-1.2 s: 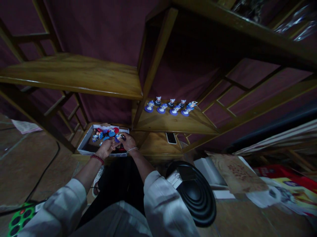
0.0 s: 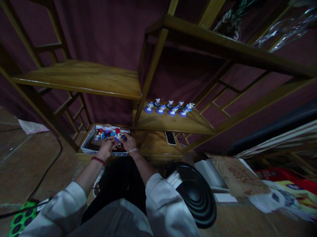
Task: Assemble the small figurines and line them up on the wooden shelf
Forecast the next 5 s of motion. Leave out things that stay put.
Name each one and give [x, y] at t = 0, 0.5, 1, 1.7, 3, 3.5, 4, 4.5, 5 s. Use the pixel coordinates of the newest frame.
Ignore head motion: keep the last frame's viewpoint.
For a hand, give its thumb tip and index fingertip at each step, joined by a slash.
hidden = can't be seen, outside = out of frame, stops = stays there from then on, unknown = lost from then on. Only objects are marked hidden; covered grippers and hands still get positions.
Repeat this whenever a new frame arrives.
white duck figurine on a purple base: [119, 138] [118, 136] [116, 136] [119, 139] [131, 145] [136, 147] [139, 146] [125, 143] [118, 142]
right hand: [119, 139]/[120, 134] [119, 138]/[119, 134] [117, 139]/[117, 134] [120, 141]/[120, 136] [131, 148]/[129, 142] [136, 150]/[134, 144] [139, 148]/[137, 142] [126, 145]/[123, 141] [118, 143]/[115, 141]

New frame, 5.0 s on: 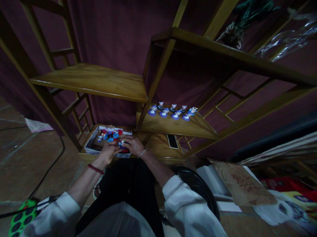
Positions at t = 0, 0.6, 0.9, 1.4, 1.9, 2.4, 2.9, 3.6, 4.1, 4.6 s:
white duck figurine on a purple base: [122, 143] [121, 139] [121, 138] [131, 145] [156, 150] [184, 144] [202, 136] [209, 124] [207, 120] [204, 118]
left hand: [122, 148]/[121, 143] [121, 143]/[120, 139] [120, 142]/[118, 138] [131, 148]/[131, 140] [151, 154]/[153, 144] [173, 146]/[178, 139] [190, 139]/[196, 133] [198, 134]/[204, 128] [202, 135]/[209, 126] [202, 132]/[203, 125]
right hand: [121, 145]/[118, 143] [121, 143]/[119, 133] [120, 144]/[122, 132] [129, 151]/[130, 141] [153, 158]/[153, 148] [181, 153]/[181, 142] [199, 141]/[198, 134] [203, 128]/[203, 124] [200, 124]/[202, 121] [197, 122]/[199, 118]

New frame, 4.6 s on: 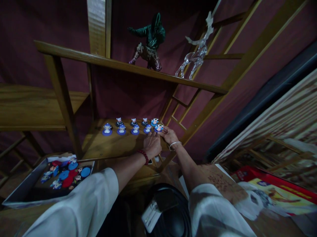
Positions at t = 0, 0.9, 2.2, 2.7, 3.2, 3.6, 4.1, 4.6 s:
left hand: [159, 145]/[160, 136] [158, 140]/[160, 136] [157, 143]/[160, 140] [156, 152]/[159, 151] [133, 173]/[137, 173] [91, 194]/[96, 194] [67, 184]/[72, 183] [50, 178]/[54, 175]
right hand: [157, 133]/[159, 128] [157, 134]/[158, 129] [161, 134]/[164, 128] [160, 141]/[159, 139] [138, 161]/[136, 159] [100, 187]/[95, 181] [76, 181]/[71, 178] [72, 180]/[70, 178]

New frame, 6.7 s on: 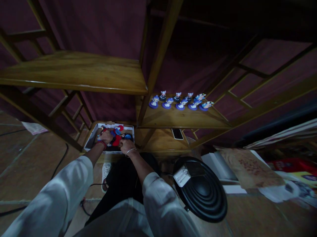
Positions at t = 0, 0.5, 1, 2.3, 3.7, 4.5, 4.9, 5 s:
left hand: [112, 135]/[113, 131] [113, 138]/[114, 135] [115, 140]/[118, 138] stops
right hand: [121, 145]/[119, 145] [121, 145]/[119, 145] [121, 145]/[121, 143] [122, 143]/[122, 140] stops

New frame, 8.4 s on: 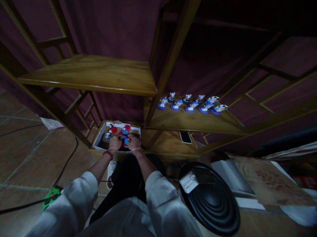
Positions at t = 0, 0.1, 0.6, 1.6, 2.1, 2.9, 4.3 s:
round purple base: [124, 138] [124, 138] [125, 138] [127, 136] [127, 137] [123, 141] [114, 141]

